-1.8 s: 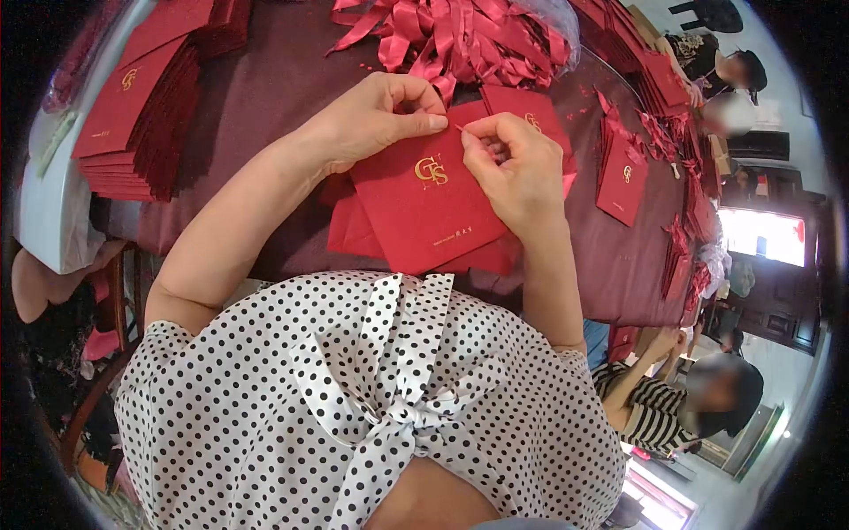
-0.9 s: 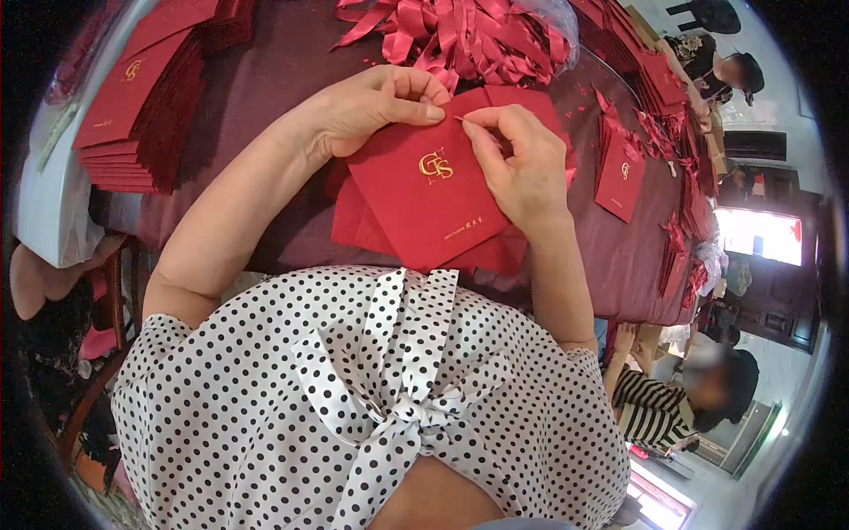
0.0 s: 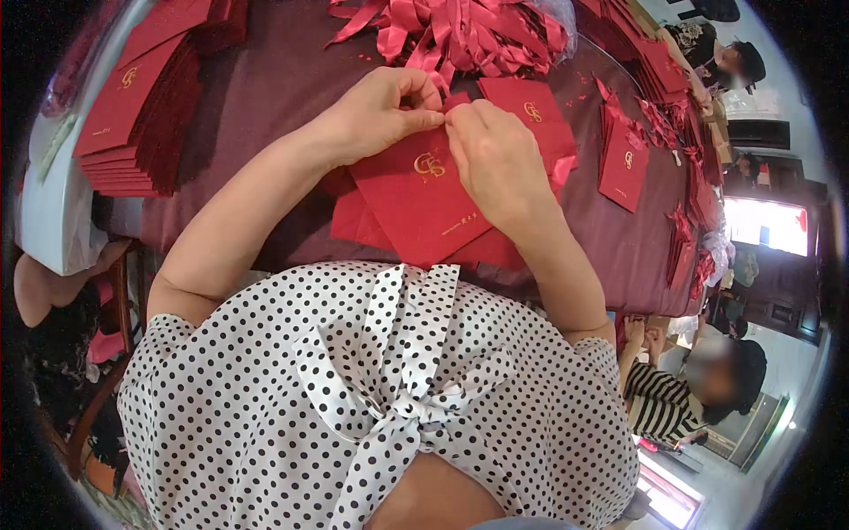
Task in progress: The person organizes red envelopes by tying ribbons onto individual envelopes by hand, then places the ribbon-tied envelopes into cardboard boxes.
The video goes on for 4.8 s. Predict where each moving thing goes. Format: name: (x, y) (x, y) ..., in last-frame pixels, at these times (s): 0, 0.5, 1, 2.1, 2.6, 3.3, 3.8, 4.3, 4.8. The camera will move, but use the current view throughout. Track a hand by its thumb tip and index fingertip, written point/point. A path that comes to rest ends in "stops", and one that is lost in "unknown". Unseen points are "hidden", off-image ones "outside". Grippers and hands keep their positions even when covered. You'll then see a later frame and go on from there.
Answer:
red paper gift envelope with gold logo: (422, 188) (423, 196) (420, 205) (429, 199) (435, 201) (426, 201) (426, 203) (423, 205) (424, 213)
red satin ribbon: (562, 170) (569, 170) (448, 119) (529, 186) (487, 186) (454, 209) (456, 210) (459, 226) (469, 190)
left hand: (442, 123)/(429, 118) (444, 123)/(436, 124) (425, 134)/(425, 127) (396, 159)/(369, 142) (418, 155)/(395, 137) (419, 128)/(420, 147) (422, 153)/(410, 162) (426, 144)/(409, 162) (428, 148)/(410, 153)
right hand: (455, 134)/(459, 124) (450, 134)/(454, 116) (440, 143)/(458, 119) (587, 246)/(608, 224) (499, 236)/(500, 213) (479, 145)/(444, 152) (466, 163)/(450, 150) (443, 177)/(441, 163) (433, 171)/(442, 167)

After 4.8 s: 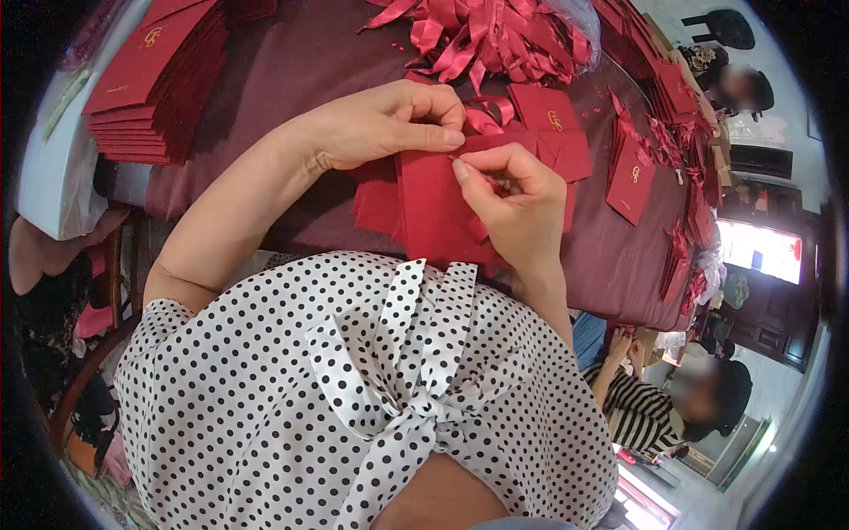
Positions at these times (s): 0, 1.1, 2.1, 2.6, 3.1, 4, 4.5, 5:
red paper gift envelope with gold logo: (446, 208) (448, 230) (513, 204) (628, 189) (637, 189) stops
red satin ribbon: (496, 189) (509, 145) (518, 123) (632, 127) (645, 143) stops
red paper gift envelope with gold logo: (550, 130) (550, 130) (550, 130) (550, 130) (529, 141) (465, 176) (457, 179) (449, 179)
red satin ribbon: hidden hidden hidden hidden hidden (629, 66) (581, 196) (537, 160)
left hand: (459, 144)/(438, 146) (432, 192)/(440, 179) (447, 54)/(454, 46) (447, 86)/(444, 99) (478, 118)/(476, 111) (469, 130)/(463, 103) (467, 124)/(463, 113) (472, 120)/(481, 115)
right hand: (460, 167)/(469, 165) (433, 215)/(457, 190) (475, 244)/(510, 224) (630, 143)/(636, 152) (539, 105)/(562, 104) (677, 117)/(680, 112) (579, 146)/(585, 137) (504, 139)/(505, 138)

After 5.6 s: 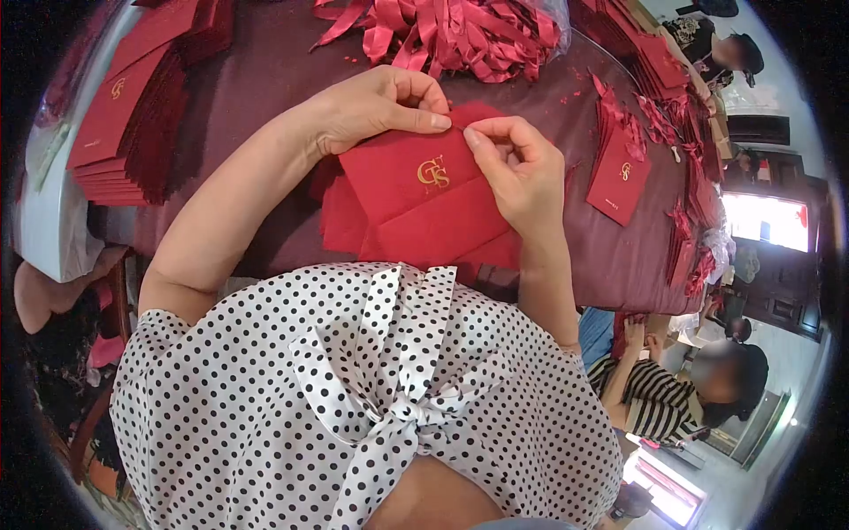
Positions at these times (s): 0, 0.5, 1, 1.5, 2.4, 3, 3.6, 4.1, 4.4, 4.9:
red paper gift envelope with gold logo: (427, 189) (428, 197) (429, 211) (431, 219) (441, 203) (425, 198) (421, 210) (424, 211) (428, 212) (444, 209)
red satin ribbon: (568, 183) (569, 184) (567, 165) (426, 115) (509, 209) (456, 148) (464, 168) (497, 178) (490, 171) (460, 131)
left hand: (447, 126)/(441, 124) (447, 139)/(437, 133) (448, 137)/(443, 137) (381, 83)/(375, 73) (422, 151)/(406, 129) (440, 99)/(433, 120) (441, 140)/(435, 156) (452, 130)/(424, 145) (452, 118)/(426, 143) (449, 112)/(435, 125)
right hand: (473, 139)/(478, 134) (465, 148)/(472, 143) (453, 154)/(465, 141) (450, 172)/(468, 145) (518, 329)/(525, 267) (454, 171)/(448, 150) (458, 161)/(457, 156) (449, 163)/(451, 162) (443, 163)/(452, 162) (436, 150)/(456, 128)

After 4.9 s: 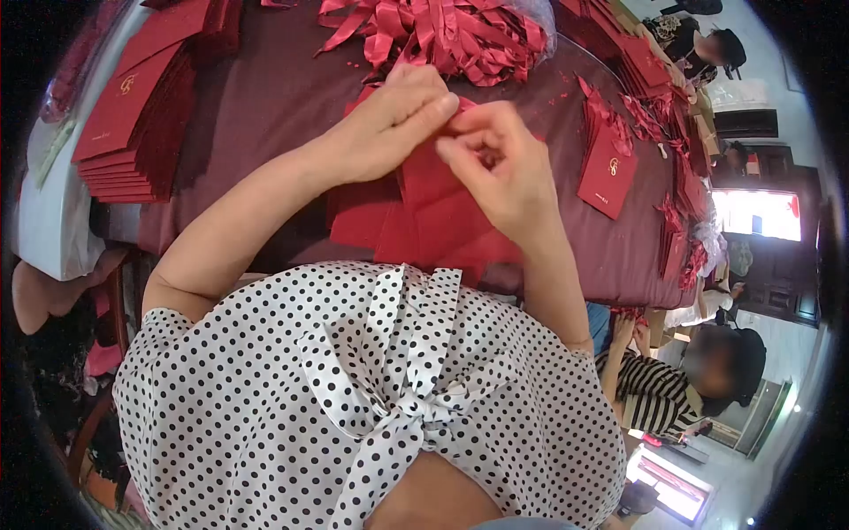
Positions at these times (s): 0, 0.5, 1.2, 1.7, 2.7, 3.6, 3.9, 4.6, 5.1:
red paper gift envelope with gold logo: (448, 201) (428, 233) (496, 216) (451, 181) (604, 172) stops
red satin ribbon: (458, 132) (470, 153) (485, 147) (436, 89) (611, 125) stops
red paper gift envelope with gold logo: hidden hidden (419, 209) (419, 209) (425, 179) (427, 177) (422, 184) (417, 191) (420, 199)
red satin ribbon: hidden hidden hidden hidden (465, 60) (503, 146) (531, 133) (531, 136) (535, 142)
left hand: (453, 112)/(439, 124) (407, 212)/(409, 201) (438, 93)/(431, 97) (440, 54)/(434, 66) (431, 131)/(417, 121) (435, 125)/(430, 120) (433, 131)/(445, 129) (429, 140)/(434, 142) (435, 146)/(436, 148)
right hand: (441, 146)/(458, 126) (424, 218)/(439, 192) (469, 233)/(533, 199) (540, 120)/(518, 112) (481, 68)/(473, 55) (471, 141)/(474, 135) (467, 141)/(469, 136) (462, 144)/(462, 139) (466, 151)/(465, 148)

